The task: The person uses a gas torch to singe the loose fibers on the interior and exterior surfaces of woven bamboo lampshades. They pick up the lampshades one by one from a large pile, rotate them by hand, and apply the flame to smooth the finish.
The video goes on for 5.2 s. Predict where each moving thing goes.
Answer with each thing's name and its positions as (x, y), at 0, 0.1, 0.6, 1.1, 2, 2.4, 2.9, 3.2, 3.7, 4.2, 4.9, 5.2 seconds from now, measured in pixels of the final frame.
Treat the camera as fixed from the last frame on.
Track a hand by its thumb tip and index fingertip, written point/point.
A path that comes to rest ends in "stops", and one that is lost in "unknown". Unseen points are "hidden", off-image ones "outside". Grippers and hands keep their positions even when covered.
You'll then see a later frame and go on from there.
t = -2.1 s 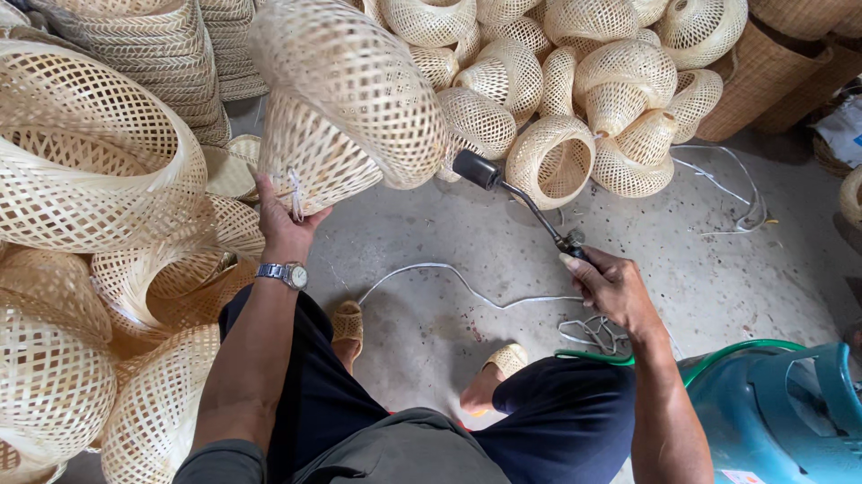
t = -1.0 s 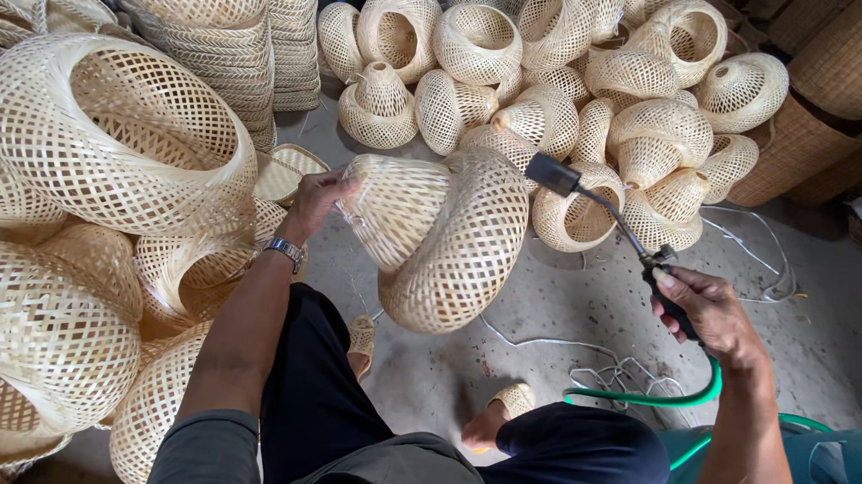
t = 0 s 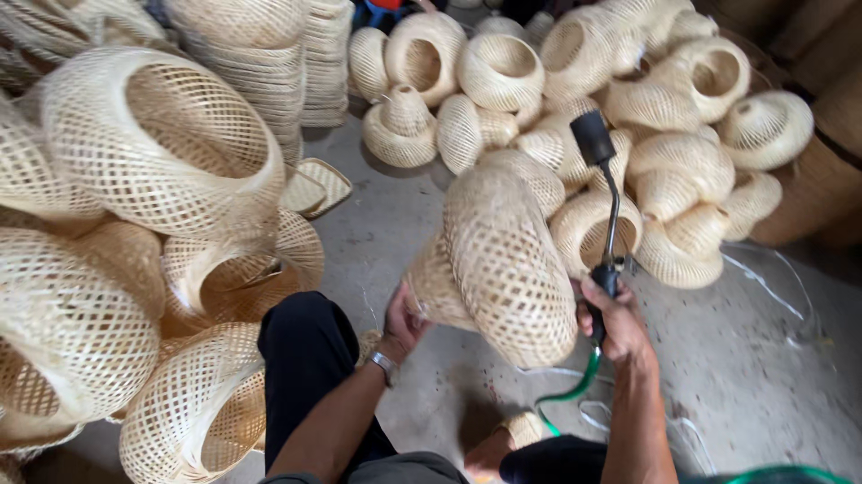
woven bamboo lampshade: (496, 266) (493, 272) (545, 310) (484, 305) (444, 192) (450, 199) (426, 166) (417, 154) (404, 145) (423, 148) (443, 132) (436, 127)
gas torch with green hose: (613, 215) (603, 214) (570, 236) (566, 242) (547, 267) (532, 246) (554, 299) (579, 269) (543, 280) (527, 296) (566, 282) (585, 263)
left hand: (412, 279)/(436, 276) (419, 289)/(441, 288) (498, 328)/(515, 271) (477, 349)/(483, 304) (434, 269)/(434, 263) (436, 272)/(440, 266) (427, 264)/(429, 244) (416, 263)/(410, 225) (426, 236)/(398, 190) (373, 140)/(382, 150) (348, 128)/(378, 116) (333, 113)/(365, 118)
right hand: (584, 280)/(580, 284) (579, 281)/(578, 289) (564, 304)/(571, 314) (571, 306)/(581, 309) (577, 322)/(587, 306) (555, 306)/(569, 300) (587, 350)/(597, 338) (611, 325)/(620, 313) (579, 340)/(584, 335) (555, 357)/(554, 368) (589, 345)/(589, 369) (607, 330)/(608, 349)

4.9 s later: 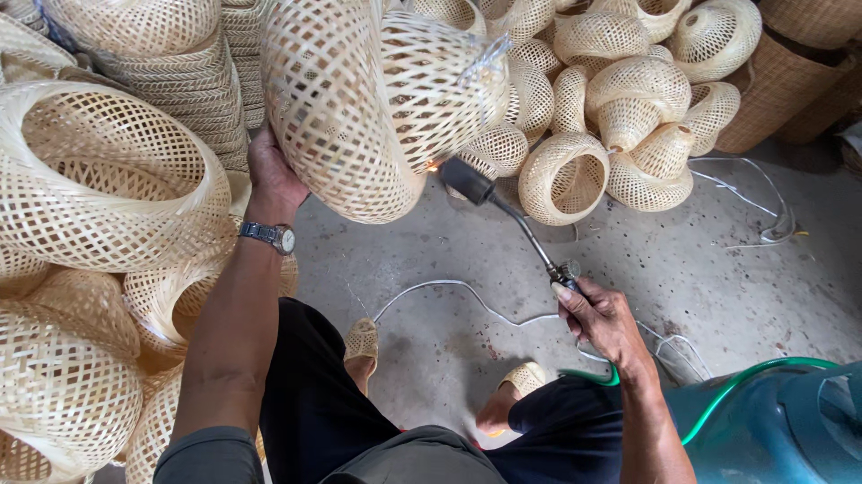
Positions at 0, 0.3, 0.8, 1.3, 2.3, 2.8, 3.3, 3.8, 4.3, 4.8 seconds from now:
woven bamboo lampshade: (377, 101) (367, 97) (362, 150) (333, 153) (326, 128) (366, 190) (375, 192) (393, 169) (391, 162) (374, 120)
gas torch with green hose: (528, 234) (541, 211) (591, 197) (603, 198) (575, 223) (604, 203) (601, 193) (576, 195) (545, 236) (540, 257)
left hand: (274, 115)/(304, 96) (251, 101)/(289, 100) (241, 137)/(270, 145) (268, 183)/(300, 174) (240, 150)/(273, 140) (259, 146)/(288, 166) (313, 154)/(322, 163) (326, 158)/(339, 168) (330, 154)/(343, 157) (280, 153)/(300, 134)
right hand: (559, 292)/(563, 315) (571, 274)/(576, 293) (633, 242)/(636, 268) (652, 248)/(639, 260) (614, 258)/(602, 268) (639, 233)/(624, 245) (643, 234)/(628, 245) (612, 243)/(612, 264) (589, 273)/(589, 288) (581, 292)/(577, 301)

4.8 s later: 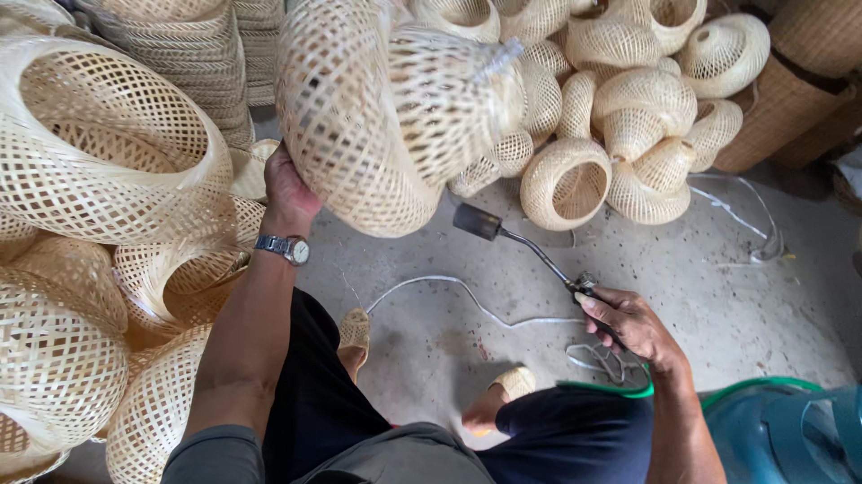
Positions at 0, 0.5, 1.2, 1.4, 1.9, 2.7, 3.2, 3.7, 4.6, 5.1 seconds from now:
woven bamboo lampshade: (391, 110) (386, 143) (366, 79) (341, 98) (344, 113) (411, 209) (348, 132) (319, 128) (375, 100) (380, 74)
gas torch with green hose: (545, 261) (617, 133) (533, 239) (546, 200) (537, 157) (608, 208) (538, 233) (506, 217) (572, 209) (628, 190)
left hand: (293, 135)/(315, 117) (275, 151)/(299, 146) (271, 110)/(291, 91) (296, 118)/(311, 149) (399, 201)/(379, 180) (407, 161)/(420, 163) (340, 118)/(346, 110) (314, 123)/(326, 127) (411, 169)/(392, 167) (415, 191)/(400, 175)
right hand: (585, 299)/(579, 307) (657, 189)/(654, 221) (577, 291)/(573, 309) (573, 264)/(573, 287) (559, 232)/(564, 237) (617, 258)/(615, 280) (567, 274)/(576, 297) (543, 263)/(551, 283) (614, 263)/(610, 282) (659, 254)/(651, 279)

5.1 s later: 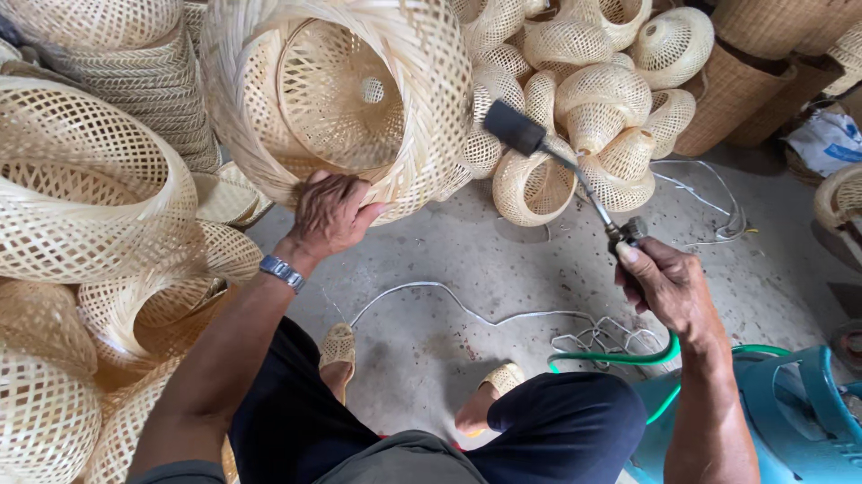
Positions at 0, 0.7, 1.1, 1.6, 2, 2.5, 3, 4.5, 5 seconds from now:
woven bamboo lampshade: (337, 97) (330, 104) (336, 102) (349, 113) (355, 120) (398, 170) (446, 199) (408, 251) (382, 200)
gas torch with green hose: (587, 188) (540, 199) (540, 158) (551, 130) (511, 130) (547, 127) (545, 120) (450, 230) (474, 201)
left hand: (384, 207)/(367, 193) (368, 212)/(359, 200) (361, 211)/(360, 203) (363, 216)/(363, 211) (373, 220)/(371, 216) (434, 261)/(438, 250) (490, 273)/(478, 226) (375, 278)/(346, 299) (366, 247)/(325, 265)
right hand: (623, 247)/(619, 271) (576, 257)/(583, 244) (579, 214)/(586, 227) (588, 187)/(592, 217) (551, 188)/(554, 201) (494, 200)/(546, 202) (528, 197)/(559, 185) (487, 262)/(494, 251) (511, 250)/(522, 234)

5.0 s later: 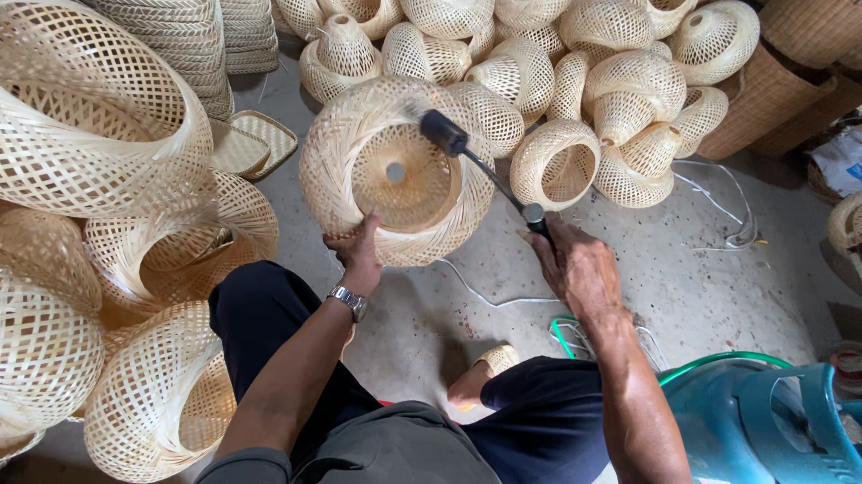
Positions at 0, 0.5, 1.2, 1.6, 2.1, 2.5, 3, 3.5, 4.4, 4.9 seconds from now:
woven bamboo lampshade: (396, 171) (374, 132) (448, 183) (460, 238) (460, 287) (455, 267) (400, 192) (356, 131) (397, 136) (416, 135)
gas torch with green hose: (497, 181) (512, 189) (537, 131) (510, 179) (484, 201) (499, 174) (487, 199) (486, 256) (451, 147) (458, 194)
left hand: (375, 217)/(330, 231) (366, 199)/(312, 211) (433, 250)/(416, 261) (419, 270)/(390, 226) (417, 280)/(367, 231) (404, 263)/(379, 255) (381, 231)/(310, 233) (356, 195)/(283, 211) (385, 203)/(316, 212) (395, 200)/(327, 200)
right hand: (530, 236)/(542, 221) (533, 253)/(544, 243) (511, 208)/(546, 200) (528, 233)/(543, 217) (519, 253)/(526, 226) (523, 228)/(540, 211) (517, 250)/(529, 232) (522, 297)/(529, 276) (464, 195)/(484, 188) (475, 218)/(492, 216)

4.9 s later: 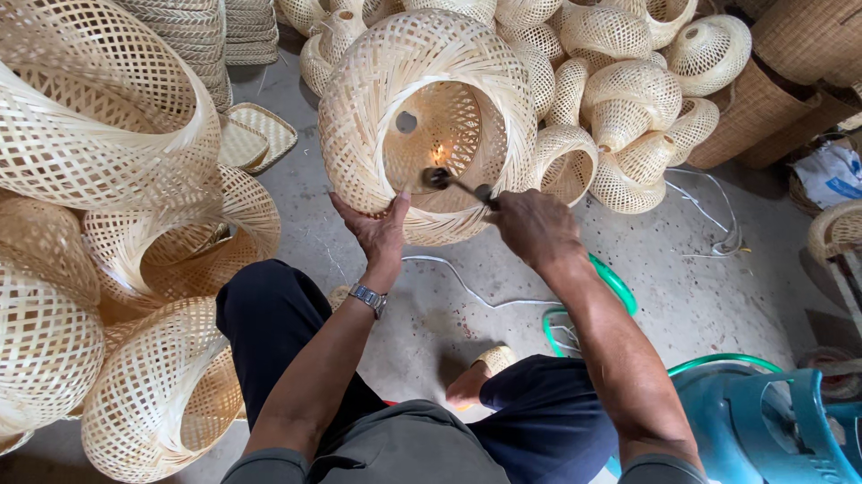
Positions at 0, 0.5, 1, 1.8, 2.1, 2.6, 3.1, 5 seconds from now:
woven bamboo lampshade: (427, 129) (432, 128) (453, 146) (451, 182) (440, 190) (459, 184) (430, 176) hidden
gas torch with green hose: (469, 190) (498, 124) (487, 225) (508, 161) (500, 225) (478, 196) (507, 235) (597, 182)
left hand: (404, 194)/(333, 193) (408, 193)/(338, 197) (414, 201)/(341, 189) (413, 218)/(365, 232) (414, 220)/(353, 234) (410, 221)/(377, 229) (393, 227)/(331, 214) outside
right hand: (486, 214)/(502, 213) (512, 170)/(536, 154) (516, 235)/(517, 230) (537, 202)/(545, 185) (528, 234)/(538, 236) (503, 226)/(501, 240) (543, 246)/(550, 244) (588, 218)/(592, 219)

